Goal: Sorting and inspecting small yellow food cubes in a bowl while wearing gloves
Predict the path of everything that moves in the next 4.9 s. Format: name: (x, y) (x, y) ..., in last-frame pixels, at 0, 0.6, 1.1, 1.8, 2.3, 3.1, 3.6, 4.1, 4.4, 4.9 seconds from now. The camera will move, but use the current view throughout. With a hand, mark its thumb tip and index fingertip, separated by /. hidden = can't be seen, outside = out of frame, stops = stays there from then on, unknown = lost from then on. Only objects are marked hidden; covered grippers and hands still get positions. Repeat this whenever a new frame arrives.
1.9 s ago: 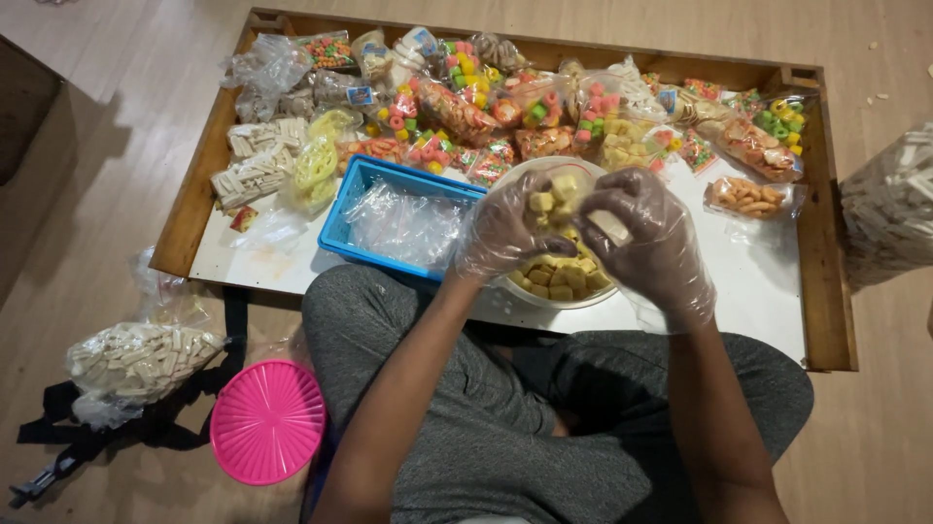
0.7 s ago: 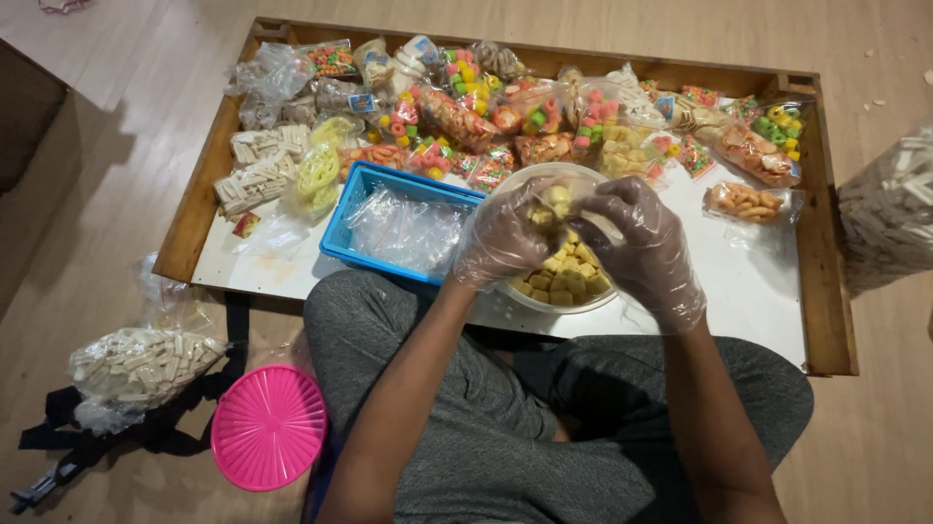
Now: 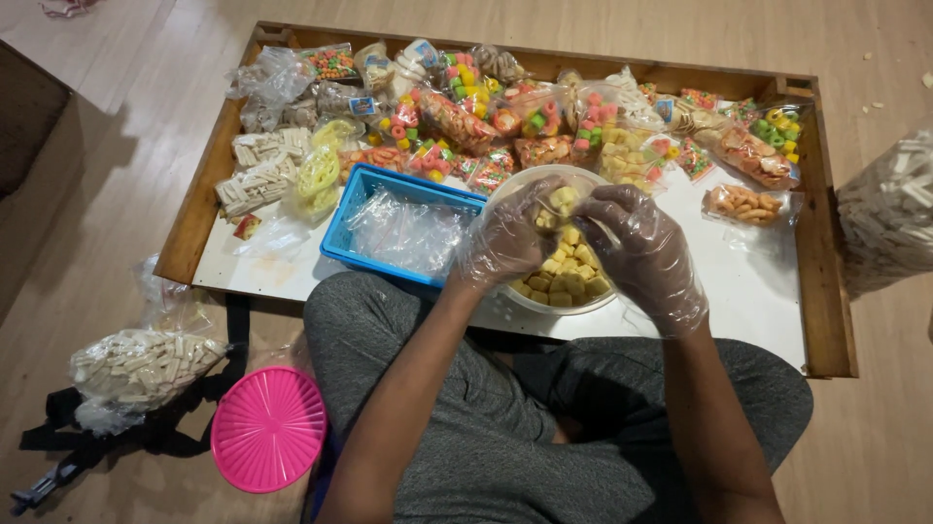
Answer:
small clear zip bag of yellow cubes: (557, 207) (562, 206) (564, 205) (564, 208) (563, 208) (551, 205) (552, 208) (539, 195) (538, 199) (544, 209)
left hand: (562, 237)/(564, 179) (576, 248)/(564, 182) (569, 242)/(559, 174) (574, 246)/(566, 177) (572, 248)/(560, 184) (580, 241)/(558, 183) (577, 233)/(561, 181) (557, 219)/(543, 161) (570, 227)/(546, 166) (577, 239)/(554, 186)
right hand: (582, 221)/(580, 211) (595, 214)/(592, 206) (593, 218)/(592, 210) (591, 221)/(592, 208) (588, 218)/(584, 213) (575, 222)/(571, 214) (579, 224)/(581, 212) (616, 192)/(621, 174) (571, 235)/(576, 225) (557, 245)/(581, 255)

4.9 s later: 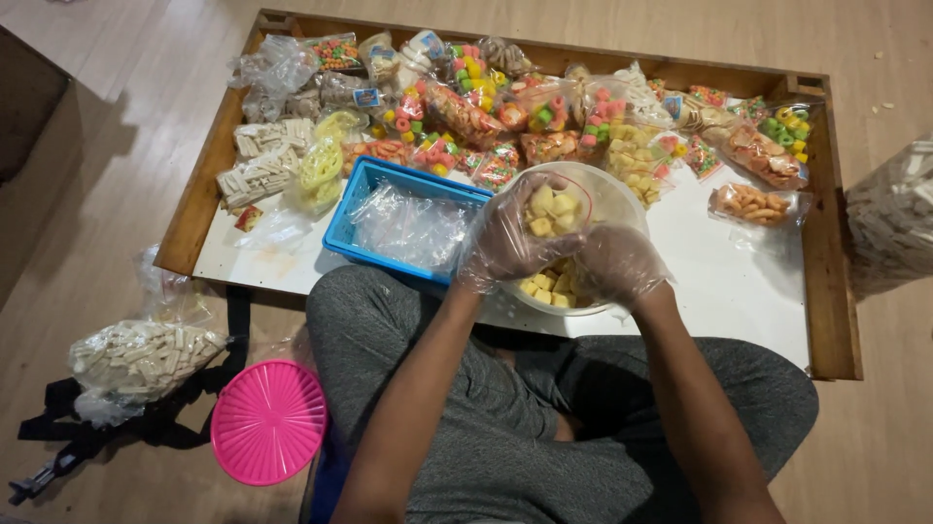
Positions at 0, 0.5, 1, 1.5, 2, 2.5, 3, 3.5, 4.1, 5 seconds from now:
small clear zip bag of yellow cubes: (553, 207) (554, 209) (561, 212) (560, 213) (567, 213) (571, 214) (561, 203) (564, 208) (562, 207) (554, 199)
left hand: (585, 238)/(563, 184) (590, 235)/(567, 186) (591, 243)/(566, 187) (593, 248)/(577, 182) (586, 252)/(583, 173) (572, 253)/(572, 171) (575, 229)/(558, 190) (590, 235)/(567, 182) (580, 235)/(561, 186) (584, 218)/(556, 173)
right hand: (562, 244)/(586, 253) (568, 240)/(586, 239) (615, 206)/(622, 187) (578, 234)/(575, 227) (592, 226)/(582, 209) (588, 222)/(586, 213) (596, 217)/(589, 210) (583, 218)/(586, 211) (585, 219)/(578, 201) (563, 257)/(574, 247)

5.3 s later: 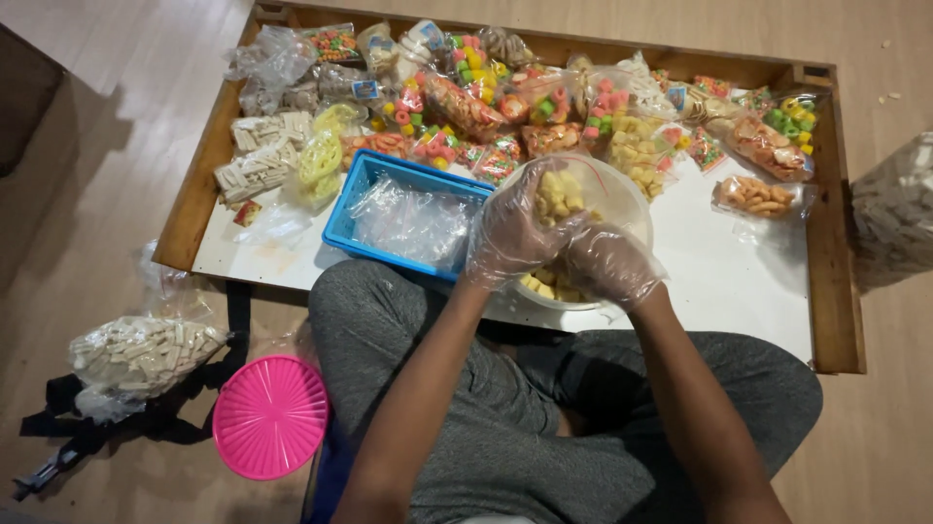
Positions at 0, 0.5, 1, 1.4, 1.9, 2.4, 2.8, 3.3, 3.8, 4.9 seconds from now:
small clear zip bag of yellow cubes: (561, 192) (561, 189) (573, 200) (571, 203) (567, 202) (569, 202) (571, 199) (568, 203) (566, 194) (546, 180)
left hand: (589, 212)/(561, 160) (593, 208)/(559, 157) (586, 226)/(575, 178) (588, 235)/(575, 172) (588, 233)/(576, 182) (595, 231)/(580, 175) (592, 233)/(570, 178) (589, 240)/(576, 184) (584, 223)/(558, 171) (568, 197)/(535, 164)
right hand: (571, 235)/(575, 230) (583, 210)/(583, 206) (611, 198)/(611, 177) (584, 232)/(594, 210) (591, 217)/(598, 206) (590, 212)/(594, 212) (604, 203)/(610, 205) (601, 213)/(601, 208) (648, 179)/(651, 160) (549, 253)/(558, 232)

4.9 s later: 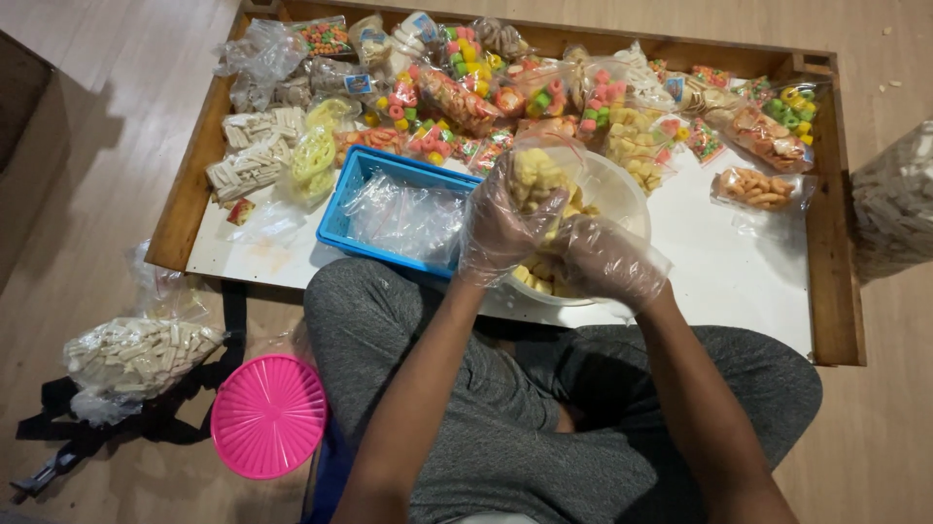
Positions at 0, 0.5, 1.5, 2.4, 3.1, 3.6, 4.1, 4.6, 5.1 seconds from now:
small clear zip bag of yellow cubes: (541, 175) (527, 167) (564, 198) (564, 198) (528, 172) (529, 169) (531, 168) (526, 164) (520, 163)
left hand: (564, 191)/(529, 158) (553, 183)/(525, 149) (577, 229)/(565, 170) (579, 226)/(563, 180) (562, 187)/(544, 151) (554, 176)/(532, 141) (557, 174)/(536, 142) (550, 170)/(526, 139) (555, 170)/(531, 161)
right hand: (546, 248)/(555, 226) (533, 255)/(552, 232) (629, 187)/(613, 166) (607, 206)/(593, 204) (568, 244)/(571, 236) (528, 262)/(539, 252) (541, 259)/(548, 252) (538, 270)/(548, 264) (581, 230)/(575, 207)

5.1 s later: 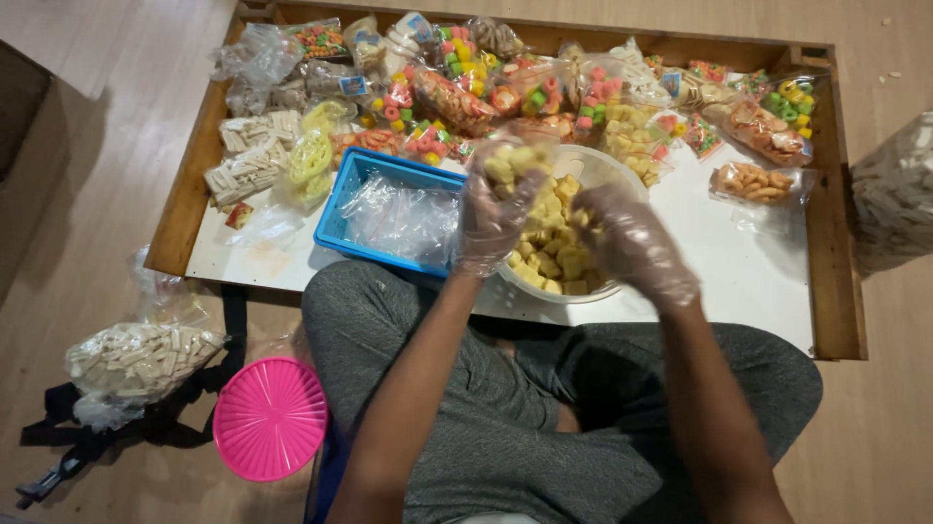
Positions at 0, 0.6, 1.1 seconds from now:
small clear zip bag of yellow cubes: (515, 163) (567, 200) (559, 203)
left hand: (549, 170)/(526, 161) (583, 226)/(580, 170) (587, 215)/(582, 173)
right hand: (579, 229)/(572, 206) (595, 194)/(599, 184) (590, 209)/(589, 196)

